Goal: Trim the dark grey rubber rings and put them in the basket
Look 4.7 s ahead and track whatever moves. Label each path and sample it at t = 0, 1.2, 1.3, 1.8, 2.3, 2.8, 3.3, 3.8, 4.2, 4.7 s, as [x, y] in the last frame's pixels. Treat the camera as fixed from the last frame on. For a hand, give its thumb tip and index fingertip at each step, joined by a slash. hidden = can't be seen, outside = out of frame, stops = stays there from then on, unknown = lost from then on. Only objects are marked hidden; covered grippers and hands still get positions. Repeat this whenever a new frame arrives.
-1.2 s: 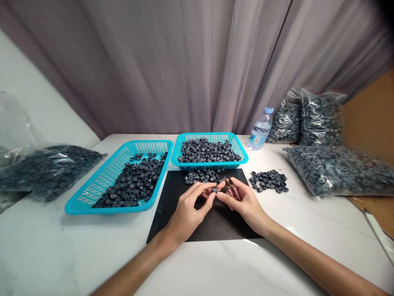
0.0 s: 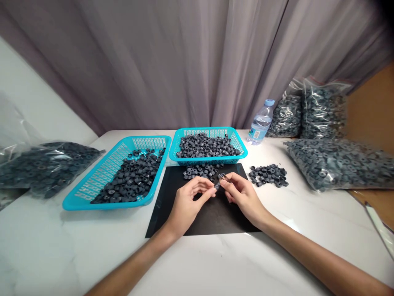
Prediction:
dark grey rubber ring: [217, 187] [214, 183] [214, 183] [215, 183] [214, 185] [211, 190] [209, 191] [138, 155] hidden hidden
left hand: [216, 190]/[213, 189] [214, 185]/[217, 182] [215, 185]/[217, 182] [213, 185]/[214, 182] [215, 185]/[219, 186] [214, 189]/[219, 190] [213, 191]/[218, 190] [143, 146]/[148, 149] [152, 155]/[155, 161] [160, 157]/[164, 159]
right hand: [221, 180]/[222, 187] [224, 180]/[220, 181] [224, 181]/[220, 180] [220, 185]/[218, 179] [220, 185]/[217, 183] [221, 184]/[220, 183] [224, 180]/[225, 191] [220, 184]/[224, 190] [220, 183]/[224, 191] [221, 181]/[219, 191]

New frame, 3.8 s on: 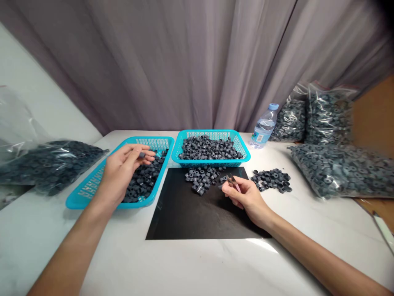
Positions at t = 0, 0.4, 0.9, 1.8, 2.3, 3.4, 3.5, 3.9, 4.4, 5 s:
dark grey rubber ring: hidden hidden hidden [217, 197] [215, 196] [219, 197] [219, 197] [210, 190] stops
left hand: [147, 146]/[151, 149] [155, 156]/[158, 161] [163, 157]/[167, 160] [216, 201]/[218, 197] [218, 200]/[216, 197] [219, 196]/[219, 198] [219, 196]/[220, 199] [211, 188]/[215, 185] [209, 186]/[215, 183] [208, 184]/[218, 184]
right hand: [223, 187]/[226, 193] [222, 186]/[226, 194] [223, 184]/[221, 194] [221, 194]/[223, 202] [219, 194]/[220, 199] [229, 185]/[223, 183] [228, 185]/[221, 181] [231, 183]/[227, 183] [230, 183]/[229, 184] [230, 187]/[228, 185]

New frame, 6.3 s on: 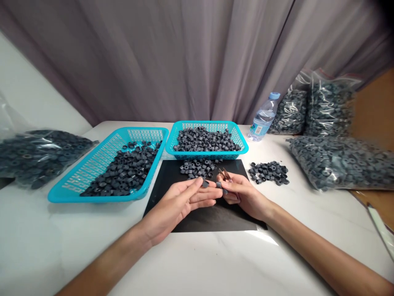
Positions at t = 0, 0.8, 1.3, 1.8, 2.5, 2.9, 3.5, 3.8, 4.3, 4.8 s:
small metal trimming snips: [226, 176] [225, 177] [225, 180] [223, 182] [224, 178] [247, 168] [244, 185] [239, 188] [233, 191] [232, 188]
dark grey rubber ring: [219, 185] [219, 187] [215, 189] [212, 188] [211, 188] hidden hidden hidden hidden hidden
left hand: [205, 178]/[216, 186] [175, 159]/[170, 162] [218, 200]/[213, 193] [209, 195]/[210, 196] [214, 191]/[208, 187] [215, 197]/[219, 197] [219, 196]/[220, 202] [219, 195]/[220, 204] [219, 192]/[226, 204] [222, 204]/[220, 201]
right hand: [220, 184]/[224, 187] [220, 185]/[224, 188] [219, 188]/[221, 190] [218, 190]/[215, 189] [216, 184]/[219, 187] [235, 174]/[241, 175] [228, 196]/[224, 187] [226, 201]/[222, 193] [221, 202]/[222, 200] [220, 198]/[222, 198]

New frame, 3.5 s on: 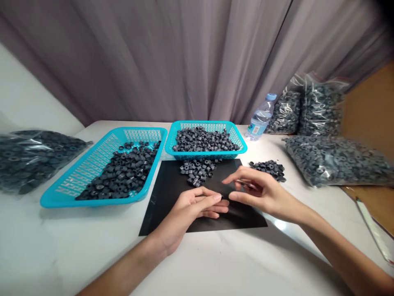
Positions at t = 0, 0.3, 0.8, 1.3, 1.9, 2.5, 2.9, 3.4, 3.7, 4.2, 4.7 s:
small metal trimming snips: [245, 183] [241, 186] [234, 189] [234, 187] [233, 186] [233, 184] [221, 171] [218, 173] [219, 173] [231, 175] [225, 187]
dark grey rubber ring: hidden [222, 197] [220, 199] [218, 196] [221, 195] [216, 188] hidden hidden hidden hidden hidden
left hand: [222, 195]/[222, 201] [221, 194]/[222, 203] [221, 191]/[227, 203] [225, 203]/[222, 200] [222, 193]/[226, 206] [214, 185]/[219, 195] [151, 150]/[152, 148] [147, 159]/[152, 159] [144, 160]/[151, 159] [141, 156]/[147, 152] [210, 195]/[215, 189]
right hand: [231, 195]/[226, 186] [229, 200]/[224, 192] [223, 201]/[224, 199] [223, 197]/[223, 197] [224, 195]/[221, 195] [227, 185]/[223, 186] [225, 173]/[215, 160] [227, 174]/[214, 161] [227, 173]/[215, 162] [226, 174]/[223, 172] [215, 188]/[215, 190]

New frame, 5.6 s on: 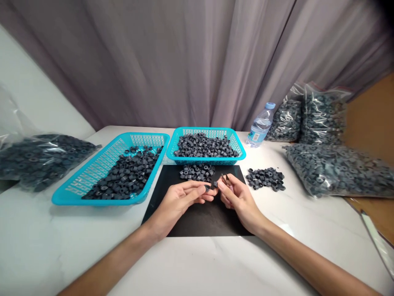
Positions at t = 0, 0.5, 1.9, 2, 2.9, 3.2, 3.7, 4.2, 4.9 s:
small metal trimming snips: [228, 182] [229, 179] [228, 182] [228, 181] [226, 186] [225, 186] [224, 189] [223, 189] [217, 193]
dark grey rubber ring: hidden hidden hidden hidden hidden hidden hidden [212, 197] [203, 192]
left hand: [207, 187]/[211, 185] [207, 187]/[210, 186] [209, 188]/[214, 190] [211, 191]/[212, 190] [202, 195]/[205, 189] [204, 197]/[209, 189] [172, 169]/[173, 163] [210, 203]/[212, 199] [205, 196]/[207, 191]
right hand: [220, 182]/[222, 190] [222, 180]/[224, 189] [220, 184]/[221, 189] [218, 185]/[220, 189] [215, 193]/[214, 190] [215, 193]/[214, 190] [213, 192]/[209, 193] [214, 194]/[213, 200] [220, 195]/[205, 187]

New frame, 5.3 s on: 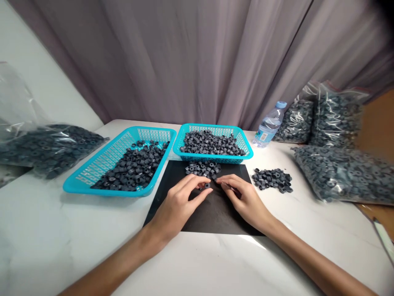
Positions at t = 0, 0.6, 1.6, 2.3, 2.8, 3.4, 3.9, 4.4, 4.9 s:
small metal trimming snips: [227, 186] [235, 180] [232, 180] [233, 186] [229, 187] [228, 195] [231, 194] [232, 187] [231, 182]
dark grey rubber ring: hidden hidden hidden [218, 185] [214, 193] [214, 190] [218, 194] [212, 188] [213, 189]
left hand: [208, 191]/[211, 185] [209, 180]/[217, 190] [191, 163]/[191, 164] [160, 150]/[160, 143] [216, 201]/[221, 191] [217, 194]/[214, 191] [220, 192]/[219, 199] [214, 185]/[212, 194] [213, 187]/[214, 186]
right hand: [224, 186]/[215, 186] [222, 184]/[224, 186] [222, 184]/[224, 189] [221, 185]/[220, 189] [220, 190]/[219, 197] [222, 196]/[215, 191] [222, 192]/[218, 196] [225, 188]/[221, 190] [222, 186]/[220, 180]

